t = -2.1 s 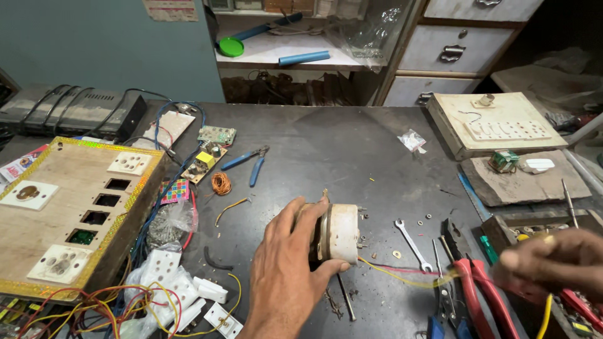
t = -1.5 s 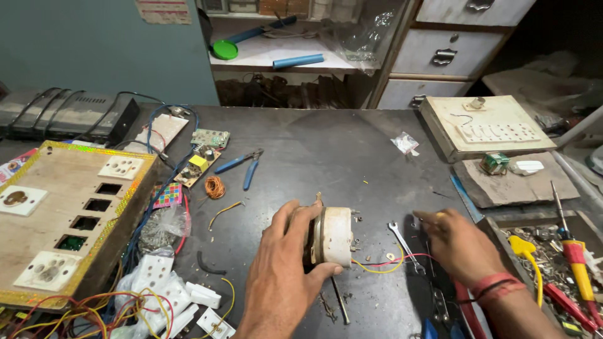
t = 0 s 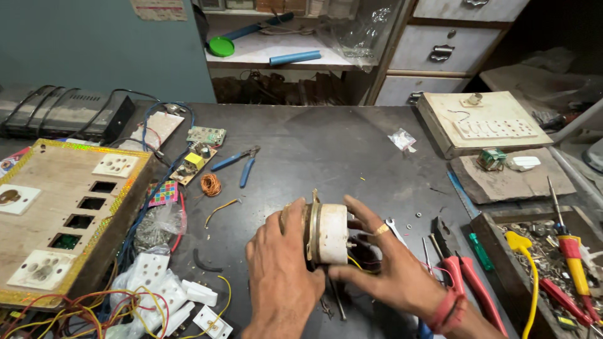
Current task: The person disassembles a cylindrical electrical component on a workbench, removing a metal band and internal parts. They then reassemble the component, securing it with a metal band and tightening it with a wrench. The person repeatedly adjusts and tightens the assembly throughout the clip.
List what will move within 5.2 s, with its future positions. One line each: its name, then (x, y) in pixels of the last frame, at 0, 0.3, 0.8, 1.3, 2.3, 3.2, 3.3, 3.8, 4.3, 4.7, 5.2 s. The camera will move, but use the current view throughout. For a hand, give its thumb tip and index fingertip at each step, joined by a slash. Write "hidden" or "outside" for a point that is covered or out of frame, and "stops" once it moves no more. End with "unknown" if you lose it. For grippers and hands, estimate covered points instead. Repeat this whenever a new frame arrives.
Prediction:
cylindrical electric motor with wires: (322, 234) (319, 232) (322, 230) (315, 219) (316, 224) (318, 224) (318, 223) (318, 223) (258, 171) (192, 180) (222, 196)
long metal bolt: (338, 300) (338, 300) (338, 300) (338, 300) (338, 300) (338, 300) (338, 300) (335, 302) (348, 331) (325, 310) (303, 289)
left hand: (317, 271)/(298, 195) (321, 265)/(294, 190) (330, 265)/(305, 194) (327, 251)/(289, 187) (335, 246)/(295, 188) (337, 247)/(295, 189) (338, 246)/(297, 188) (334, 242)/(289, 189) (249, 187)/(226, 160) (171, 202)/(156, 173) (207, 215)/(193, 177)
right hand: (332, 279)/(346, 196) (331, 263)/(347, 200) (359, 216)/(346, 235) (344, 247)/(335, 226) (405, 213)/(400, 206) (406, 236)/(413, 235) (371, 263)/(373, 258) (350, 319)/(357, 310) (377, 338)/(368, 322) (297, 294)/(286, 264) (264, 269)/(245, 249)

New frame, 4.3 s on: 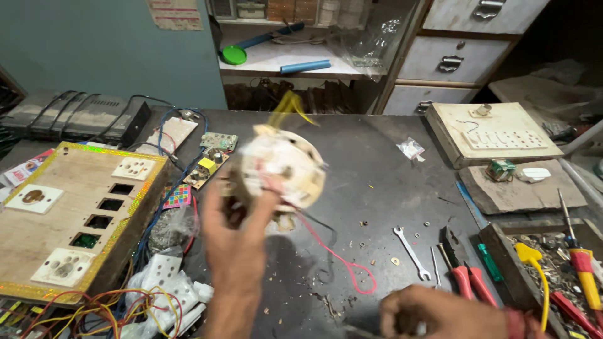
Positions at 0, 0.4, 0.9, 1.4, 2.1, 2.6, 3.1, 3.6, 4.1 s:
cylindrical electric motor with wires: (279, 173) (218, 180) (247, 195) (253, 200) (292, 223) (326, 264) (353, 276) (350, 247) (325, 257)
long metal bolt: (363, 331) (340, 311) (318, 290) (299, 273) (338, 229) (370, 193) (385, 207) (408, 212) (386, 220)
left hand: (271, 188)/(248, 162) (199, 200)/(185, 173) (233, 213)/(220, 178) (241, 215)/(223, 178) (298, 240)/(268, 187) (338, 304)/(311, 211) (348, 324)/(359, 230) (313, 242)/(318, 221) (335, 290)/(300, 234)
right hand: outside/(382, 325) (311, 295)/(301, 265) (279, 269)/(261, 249) (327, 275)/(315, 241) (355, 195)/(347, 177) (403, 206)/(395, 205) (405, 191)/(404, 192) (424, 202)/(424, 206) (409, 204)/(405, 208)

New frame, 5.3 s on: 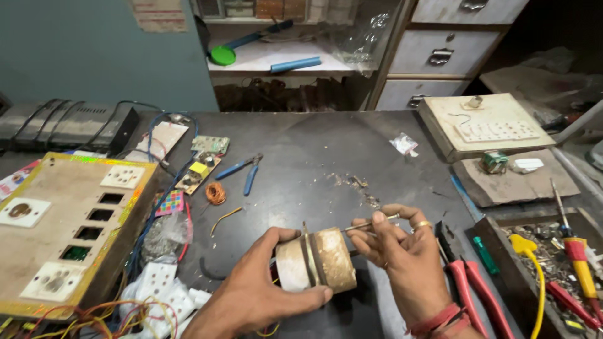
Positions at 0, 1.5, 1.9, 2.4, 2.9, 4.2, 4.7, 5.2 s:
cylindrical electric motor with wires: (316, 262) (322, 269) (315, 265) (314, 265) (314, 268) (314, 266) (321, 253) (320, 246)
long metal bolt: (369, 223) (372, 234) (364, 234) (357, 234) (356, 239) hidden hidden hidden
left hand: (329, 292)/(297, 236) (293, 264)/(287, 251) (288, 259)/(283, 247) (286, 260)/(280, 247) (286, 259)/(278, 244) (274, 237)/(268, 243) (292, 305)/(291, 305) (322, 268)/(295, 205)
right hand: (380, 217)/(382, 214) (387, 227)/(383, 235) (378, 227)/(386, 248) (363, 225)/(368, 250) (370, 233)/(373, 248) (339, 283)/(349, 246) (365, 235)/(354, 220) (344, 280)/(347, 207)

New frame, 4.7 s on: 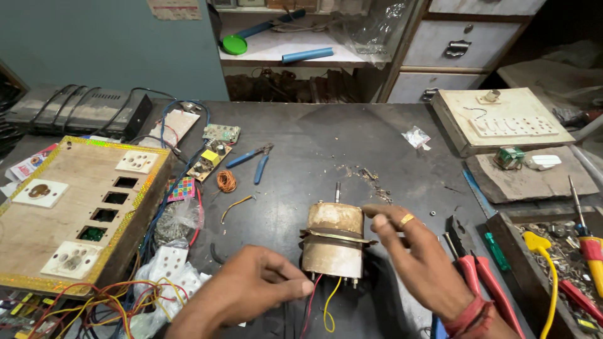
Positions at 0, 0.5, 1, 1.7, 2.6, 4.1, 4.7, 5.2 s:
cylindrical electric motor with wires: (334, 240) (335, 233) (332, 222) (333, 223) (336, 223) (334, 219) (321, 218) (320, 217)
small metal nut: (422, 225) (422, 225) (422, 225) (422, 225) (422, 225) (397, 247) (355, 232) hidden
left hand: (306, 289)/(304, 289) (337, 254)/(311, 192) (330, 233)/(293, 201) (337, 236)/(295, 213) (340, 238)/(302, 214) (335, 231)/(299, 216) (325, 224)/(284, 221) (324, 223)/(282, 226)
right hand: (379, 224)/(368, 210) (358, 266)/(363, 196) (361, 267)/(369, 260) (364, 259)/(359, 272) (364, 260)/(363, 260) (402, 249)/(401, 249) (364, 230)/(350, 234) (353, 242)/(350, 229)

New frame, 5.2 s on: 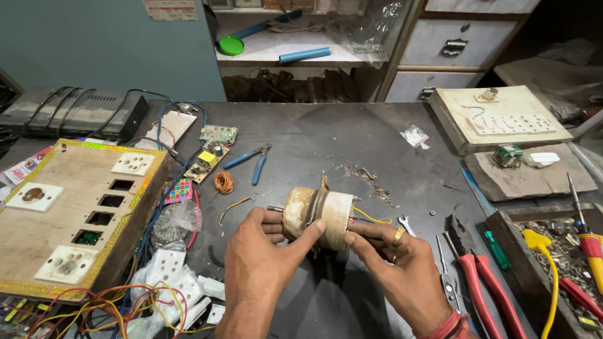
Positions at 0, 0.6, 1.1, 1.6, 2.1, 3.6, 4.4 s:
small metal nut: (432, 213) (425, 209) (357, 234) (351, 232) (350, 233) hidden hidden
right hand: (352, 242)/(349, 230) (427, 215)/(422, 207) (367, 244)/(361, 227) (361, 243)/(354, 228) (360, 241)/(354, 228) (382, 221)/(365, 254) (379, 220)/(361, 252)

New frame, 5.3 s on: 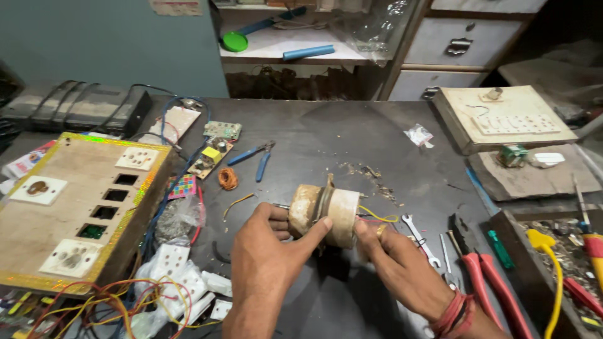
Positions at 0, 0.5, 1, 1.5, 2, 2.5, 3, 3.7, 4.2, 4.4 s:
cylindrical electric motor with wires: (324, 216) (323, 216) (324, 215) (323, 237) (320, 231) (318, 232) (322, 219) (325, 233) (335, 227) (337, 224)
long metal bolt: hidden hidden hidden hidden hidden hidden hidden (250, 229) (265, 231) (271, 224)
left hand: (330, 220)/(288, 219) (329, 221)/(287, 223) (323, 215)/(288, 208) (315, 197)/(283, 212) (321, 221)/(285, 209) (306, 214)/(287, 216) (349, 243)/(350, 245) (204, 219)/(214, 223) (226, 221)/(233, 223) (233, 216)/(241, 216)
right hand: (368, 234)/(366, 252) (417, 225)/(420, 226) (382, 259)/(392, 189) (343, 269)/(349, 216) (422, 217)/(425, 212) (448, 222)/(449, 220) (360, 251)/(368, 229) (348, 251)/(352, 202) (366, 238)/(360, 198) (369, 230)/(362, 196)

